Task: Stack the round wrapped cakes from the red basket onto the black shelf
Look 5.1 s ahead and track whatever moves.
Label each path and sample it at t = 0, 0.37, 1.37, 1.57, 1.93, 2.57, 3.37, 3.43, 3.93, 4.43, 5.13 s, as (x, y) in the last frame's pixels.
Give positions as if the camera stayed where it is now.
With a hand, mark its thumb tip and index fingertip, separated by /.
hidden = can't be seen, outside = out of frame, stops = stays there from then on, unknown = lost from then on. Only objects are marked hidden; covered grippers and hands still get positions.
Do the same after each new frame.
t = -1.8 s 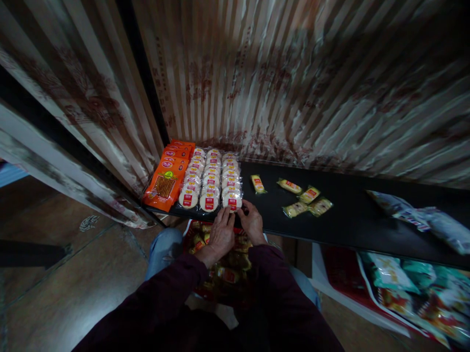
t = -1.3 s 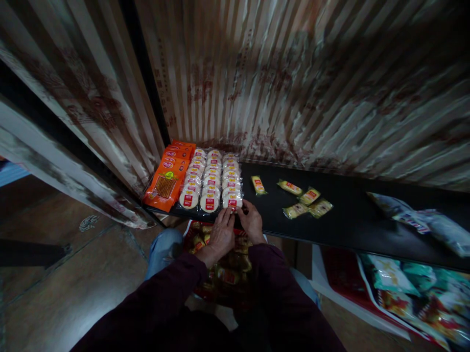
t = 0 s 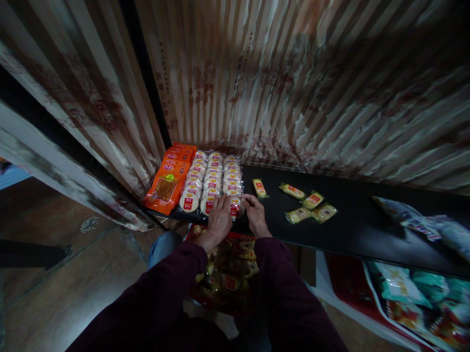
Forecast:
left hand: (225, 210)/(231, 196) (230, 200)/(236, 193) (236, 221)/(240, 207) (237, 228)/(240, 212) (234, 230)/(239, 212) (234, 230)/(239, 211) (234, 232)/(239, 213) (234, 234)/(240, 216) (230, 264)/(235, 254) (228, 288)/(231, 265) (225, 274)/(224, 259)
right hand: (242, 198)/(241, 198) (242, 198)/(242, 197) (242, 197)/(242, 196) (243, 198)/(245, 195) (241, 204)/(244, 198) (239, 205)/(242, 199) (243, 210)/(248, 204) (243, 212)/(248, 206) (247, 239)/(243, 233) (247, 259)/(248, 254) (240, 256)/(244, 248)

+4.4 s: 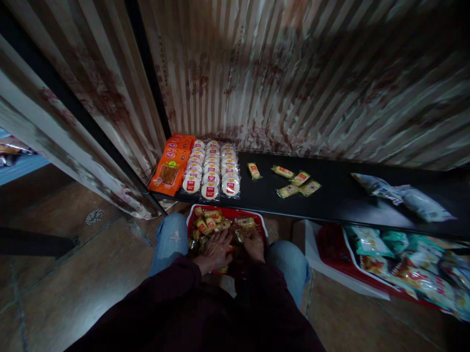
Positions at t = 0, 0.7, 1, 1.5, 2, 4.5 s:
left hand: (230, 254)/(231, 236) (226, 244)/(225, 233) (224, 229)/(226, 223) (204, 220)/(202, 216) (208, 225)/(208, 222) (204, 237)/(204, 232)
right hand: (245, 230)/(245, 227) (238, 229)/(242, 224) (230, 232)/(233, 221) (236, 233)/(238, 226) (224, 236)/(222, 225) (213, 231)/(212, 219)

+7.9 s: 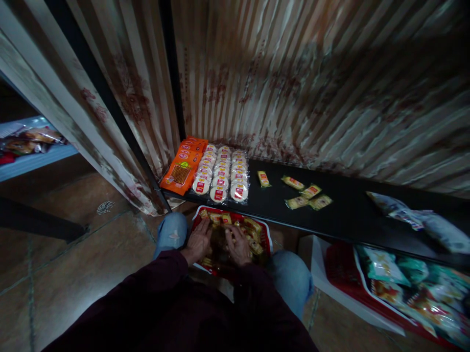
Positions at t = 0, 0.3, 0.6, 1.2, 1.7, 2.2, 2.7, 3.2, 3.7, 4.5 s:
left hand: (208, 240)/(213, 229) (235, 211)/(238, 195) (236, 206)/(240, 192) (238, 204)/(240, 190) (241, 198)/(243, 184) (240, 197)/(244, 184) (241, 219)/(245, 208) (218, 220)/(223, 205) (216, 219)/(222, 203) (223, 193)/(225, 179)
right hand: (229, 231)/(224, 226) (251, 197)/(252, 190) (249, 189)/(250, 183) (250, 180)/(249, 177) (252, 173)/(251, 172) (251, 170)/(250, 167) (258, 193)/(255, 187) (228, 216)/(225, 208) (220, 192)/(220, 184) (230, 175)/(232, 168)

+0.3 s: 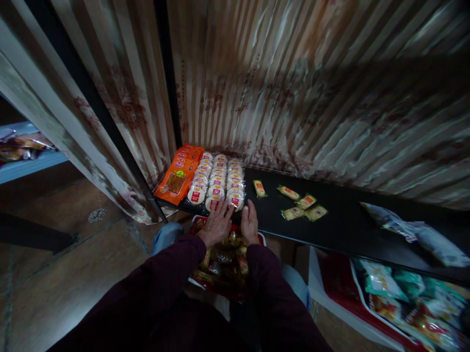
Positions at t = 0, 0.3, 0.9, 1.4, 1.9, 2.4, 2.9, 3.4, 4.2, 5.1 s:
left hand: (230, 222)/(234, 206) (232, 217)/(235, 202) (234, 215)/(235, 200) (236, 208)/(239, 195) (235, 208)/(239, 195) (236, 231)/(240, 220) (213, 232)/(218, 217) (211, 231)/(217, 214) (218, 203)/(221, 189) (225, 186)/(226, 179)
right hand: (246, 209)/(248, 200) (244, 199)/(245, 193) (245, 191)/(245, 186) (247, 183)/(247, 181) (247, 180)/(245, 177) (253, 205)/(250, 198) (223, 228)/(220, 219) (215, 203)/(215, 194) (226, 185)/(227, 177) (229, 183)/(231, 178)

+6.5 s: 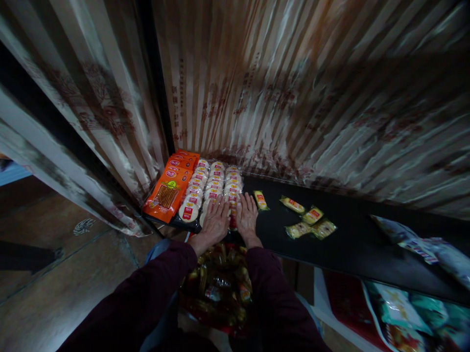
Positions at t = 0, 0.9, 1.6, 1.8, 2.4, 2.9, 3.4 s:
left hand: (228, 219)/(229, 204) (225, 260)/(236, 247) (194, 282)/(196, 262) (201, 292)/(198, 264) (206, 286)/(205, 271) (203, 294)/(204, 276) (190, 262)/(188, 247)
right hand: (240, 206)/(240, 195) (240, 241)/(242, 226) (224, 279)/(226, 262) (231, 279)/(241, 264) stops

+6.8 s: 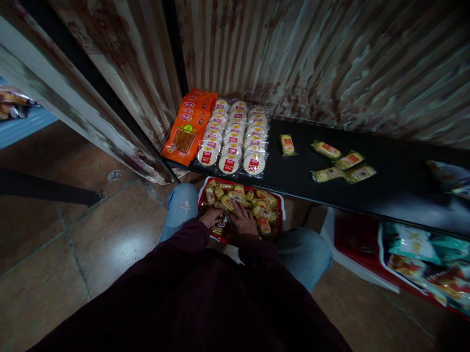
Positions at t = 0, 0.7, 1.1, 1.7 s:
left hand: (228, 211)/(225, 209) (215, 218)/(216, 218) (219, 217)/(215, 213) (214, 214)/(216, 211)
right hand: (229, 224)/(228, 216) (241, 217)/(234, 216) (244, 216)/(235, 214) (244, 214)/(235, 211)

